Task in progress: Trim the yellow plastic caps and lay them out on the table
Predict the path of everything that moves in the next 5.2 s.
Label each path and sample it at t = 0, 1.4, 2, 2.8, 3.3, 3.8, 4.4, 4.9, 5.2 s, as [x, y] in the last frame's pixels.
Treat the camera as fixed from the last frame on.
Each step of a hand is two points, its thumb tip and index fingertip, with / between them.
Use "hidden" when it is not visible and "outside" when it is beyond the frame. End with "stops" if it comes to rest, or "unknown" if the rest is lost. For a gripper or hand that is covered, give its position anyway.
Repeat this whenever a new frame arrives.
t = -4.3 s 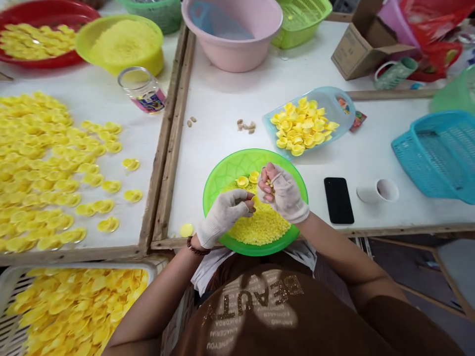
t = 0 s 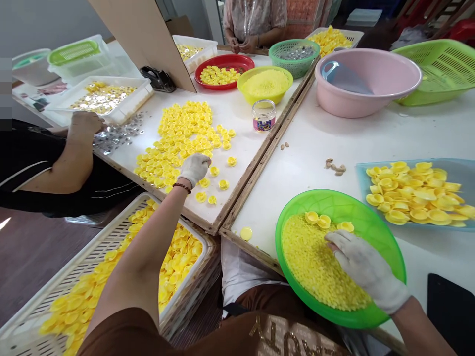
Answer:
yellow plastic cap: [324, 222] [322, 235] [330, 247] [255, 182] [222, 154] [232, 156] stops
yellow plastic cap: [312, 218] [312, 218] [312, 218] [312, 218] [312, 218] [313, 213] [330, 235] [337, 243] [335, 241]
left hand: [210, 162]/[212, 166] [333, 232]/[329, 238] [349, 247]/[338, 251] unknown
right hand: [330, 240]/[323, 239] [372, 217]/[360, 232] [407, 220]/[376, 229] [337, 255]/[336, 258] [345, 240]/[338, 239] [301, 249]/[308, 252] [387, 210]/[369, 225] [399, 213]/[372, 226] [400, 213]/[378, 229]

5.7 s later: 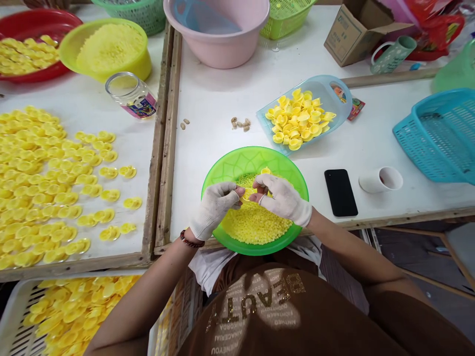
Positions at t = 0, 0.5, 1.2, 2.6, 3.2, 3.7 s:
yellow plastic cap: [249, 194] [250, 198] [144, 176] [125, 187] stops
yellow plastic cap: [266, 172] [266, 172] [266, 172] [245, 191] [254, 197] [191, 167]
left hand: [246, 190]/[243, 197] [245, 191]/[244, 201] [133, 178]/[139, 183] [242, 187]/[240, 190] [253, 189]/[249, 194] [176, 165]/[178, 162]
right hand: [249, 197]/[255, 193] [249, 200]/[253, 195] [262, 195]/[257, 194] [255, 172]/[263, 185] [268, 151]/[270, 170] [262, 204]/[261, 203]

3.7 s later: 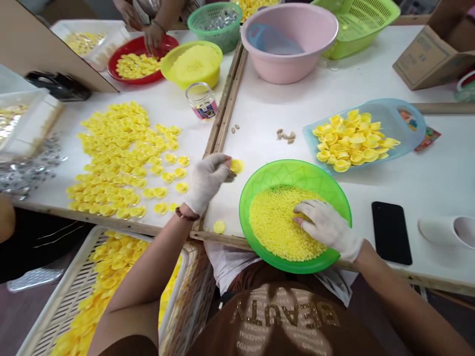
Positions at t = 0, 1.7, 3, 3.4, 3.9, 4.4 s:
light blue plastic scoop: [364, 133] [402, 109] [335, 130] [375, 139] [375, 144] [375, 144]
yellow plastic cap: hidden hidden hidden [273, 185] [289, 197] [277, 202]
left hand: [231, 163]/[231, 160] [303, 186]/[299, 185] unknown
right hand: [297, 217]/[295, 216] [461, 111]/[467, 111] [397, 124]/[398, 130] [418, 145]/[419, 150] outside unknown

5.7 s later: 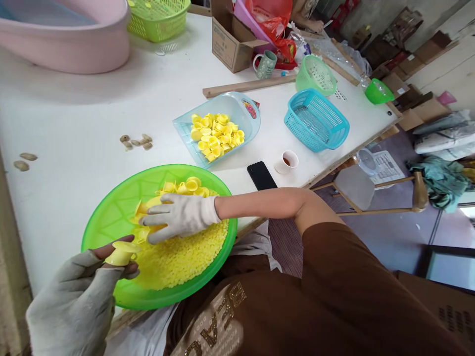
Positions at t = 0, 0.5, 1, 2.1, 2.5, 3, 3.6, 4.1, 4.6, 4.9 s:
yellow plastic cap: [122, 253] [141, 240] [166, 241] [7, 319] [53, 309] [15, 345] hidden hidden hidden hidden
yellow plastic cap: hidden hidden hidden hidden hidden hidden hidden [159, 264] [155, 248] [178, 249]
left hand: [125, 254]/[122, 249] [142, 239]/[129, 244] [163, 235]/[165, 244] outside/[17, 318] [36, 310]/[68, 304] outside/[13, 350] outside [145, 271]/[152, 258] [140, 255]/[138, 254] [168, 247]/[175, 256]
right hand: [170, 229]/[152, 238] [169, 272]/[167, 258] [157, 207]/[178, 219] [190, 246]/[187, 250] [193, 242]/[190, 255] [172, 253]/[159, 261] [159, 242]/[164, 240] [160, 262]/[171, 261] [160, 268]/[185, 262] [154, 205]/[165, 228]

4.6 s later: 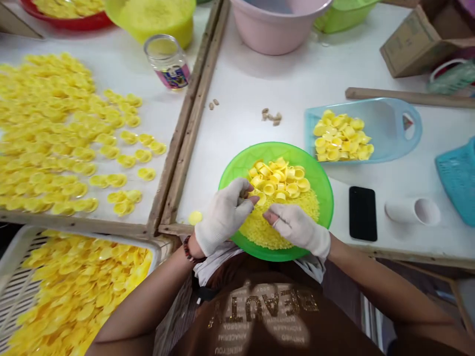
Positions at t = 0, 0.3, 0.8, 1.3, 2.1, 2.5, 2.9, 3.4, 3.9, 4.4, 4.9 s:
yellow plastic cap: [259, 200] [273, 213] [268, 205] [266, 203] [179, 145] [149, 128] stops
left hand: [255, 198]/[252, 196] [276, 207]/[273, 217] [267, 203]/[265, 208] [266, 202]/[261, 210] [167, 143]/[169, 148] [141, 119]/[141, 126] [110, 213]/[99, 214] [105, 218]/[100, 218] [97, 205]/[97, 200] [122, 206]/[131, 205] [125, 208]/[127, 211]
right hand: [262, 217]/[275, 227] [313, 170]/[294, 191] [304, 189]/[299, 203] [287, 212]/[282, 212] [283, 224]/[275, 218] [278, 229]/[271, 221] [203, 206]/[201, 209] [124, 201]/[132, 194] [138, 196]/[143, 197] [119, 197]/[129, 196] [128, 184]/[135, 186]

